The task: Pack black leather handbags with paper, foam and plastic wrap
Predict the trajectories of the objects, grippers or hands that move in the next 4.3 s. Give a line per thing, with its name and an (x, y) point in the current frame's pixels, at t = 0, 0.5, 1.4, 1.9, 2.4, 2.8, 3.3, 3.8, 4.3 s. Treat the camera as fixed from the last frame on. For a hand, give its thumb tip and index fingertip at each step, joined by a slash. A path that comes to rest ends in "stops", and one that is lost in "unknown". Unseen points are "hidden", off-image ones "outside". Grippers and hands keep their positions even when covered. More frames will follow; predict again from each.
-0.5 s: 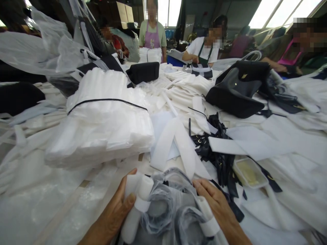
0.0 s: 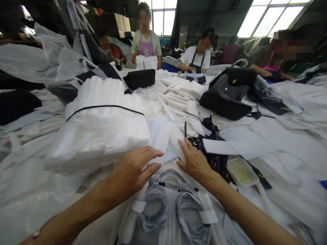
small black leather strap tag with metal ring: hidden (191, 159) (193, 164) (184, 161) (185, 163) (183, 152) (181, 155) (178, 154) (181, 158)
left hand: (159, 164)/(164, 156) (178, 158)/(182, 156) (197, 159)/(197, 160) (178, 156)/(174, 159) (167, 167)/(167, 168) (171, 149)/(168, 152) (175, 145)/(174, 146) (175, 179)/(173, 162) (168, 179)/(175, 170)
right hand: (182, 160)/(181, 140) (200, 136)/(200, 139) (199, 162)/(196, 157) (188, 164)/(190, 165) (204, 161)/(199, 161) (198, 159)/(190, 163) (179, 158)/(176, 153) (181, 158)/(176, 157) (177, 170)/(180, 179)

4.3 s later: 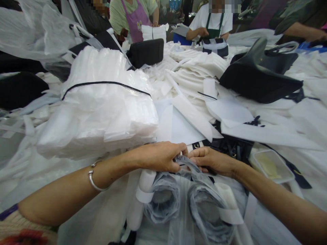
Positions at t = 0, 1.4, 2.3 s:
small black leather strap tag with metal ring: (194, 148) (192, 140) (185, 146)
left hand: (179, 169)/(187, 160) (181, 153)/(191, 150) (181, 141)/(184, 138)
right hand: (189, 160)/(192, 170) (193, 140)/(195, 137) (187, 141)/(189, 147)

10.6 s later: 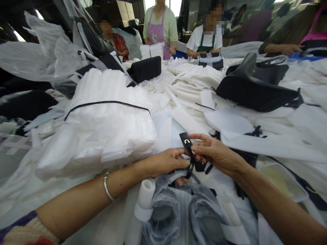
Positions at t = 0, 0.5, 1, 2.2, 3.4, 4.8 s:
small black leather strap tag with metal ring: (190, 151) (187, 151) (188, 150) (184, 154) (186, 173) (202, 190)
left hand: (197, 165)/(197, 163) (190, 161)/(191, 161) (186, 164)/(193, 158) (196, 170)/(183, 176) (192, 167)/(186, 164) (199, 221)/(202, 208)
right hand: (191, 148)/(188, 138) (188, 143)/(191, 144) (190, 139)/(194, 141) (185, 152)/(191, 155) (189, 179)/(184, 176) (193, 187)/(192, 180)

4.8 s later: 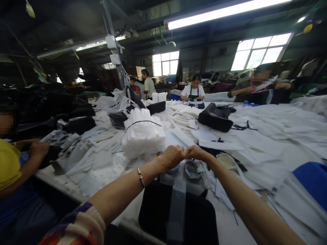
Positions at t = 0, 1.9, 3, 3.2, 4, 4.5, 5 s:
small black leather strap tag with metal ring: (184, 152) (180, 161) (180, 168) (181, 167) (181, 168) (182, 161) (177, 156)
white tissue paper sheet: hidden (236, 189) (236, 189) (237, 185) (229, 171) (222, 172) (207, 175)
left hand: (182, 155)/(184, 155) (187, 164)/(185, 165) (181, 165)/(181, 167) (181, 165)/(181, 167) (182, 164)/(181, 167) (183, 157)/(183, 163) (188, 188)/(186, 186)

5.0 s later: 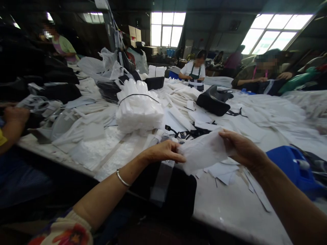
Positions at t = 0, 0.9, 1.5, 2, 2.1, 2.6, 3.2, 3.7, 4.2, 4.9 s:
white tissue paper sheet: (203, 151) (179, 179) (167, 202) (161, 205) (160, 209) (158, 174) (171, 164) (167, 154) (163, 170) (169, 145)
torn-off piece of white tissue paper: hidden hidden hidden (204, 215) (206, 213) (219, 171) (219, 165) stops
left hand: (187, 162)/(185, 160) (178, 178)/(176, 176) (182, 195)/(177, 196) (176, 192)/(171, 193) (174, 202)/(169, 194) (167, 169)/(172, 154) (177, 154)/(173, 134) (166, 135)/(164, 132) (165, 132)/(166, 130) (172, 129)/(172, 130)
right hand: (216, 134)/(217, 135) (193, 160)/(191, 146) (175, 191)/(193, 197) (178, 184)/(193, 193) (179, 185)/(193, 193) (200, 157)/(206, 161) (174, 149)/(175, 154) (181, 145)/(180, 141) (168, 163)/(167, 166) (179, 134)/(176, 132)

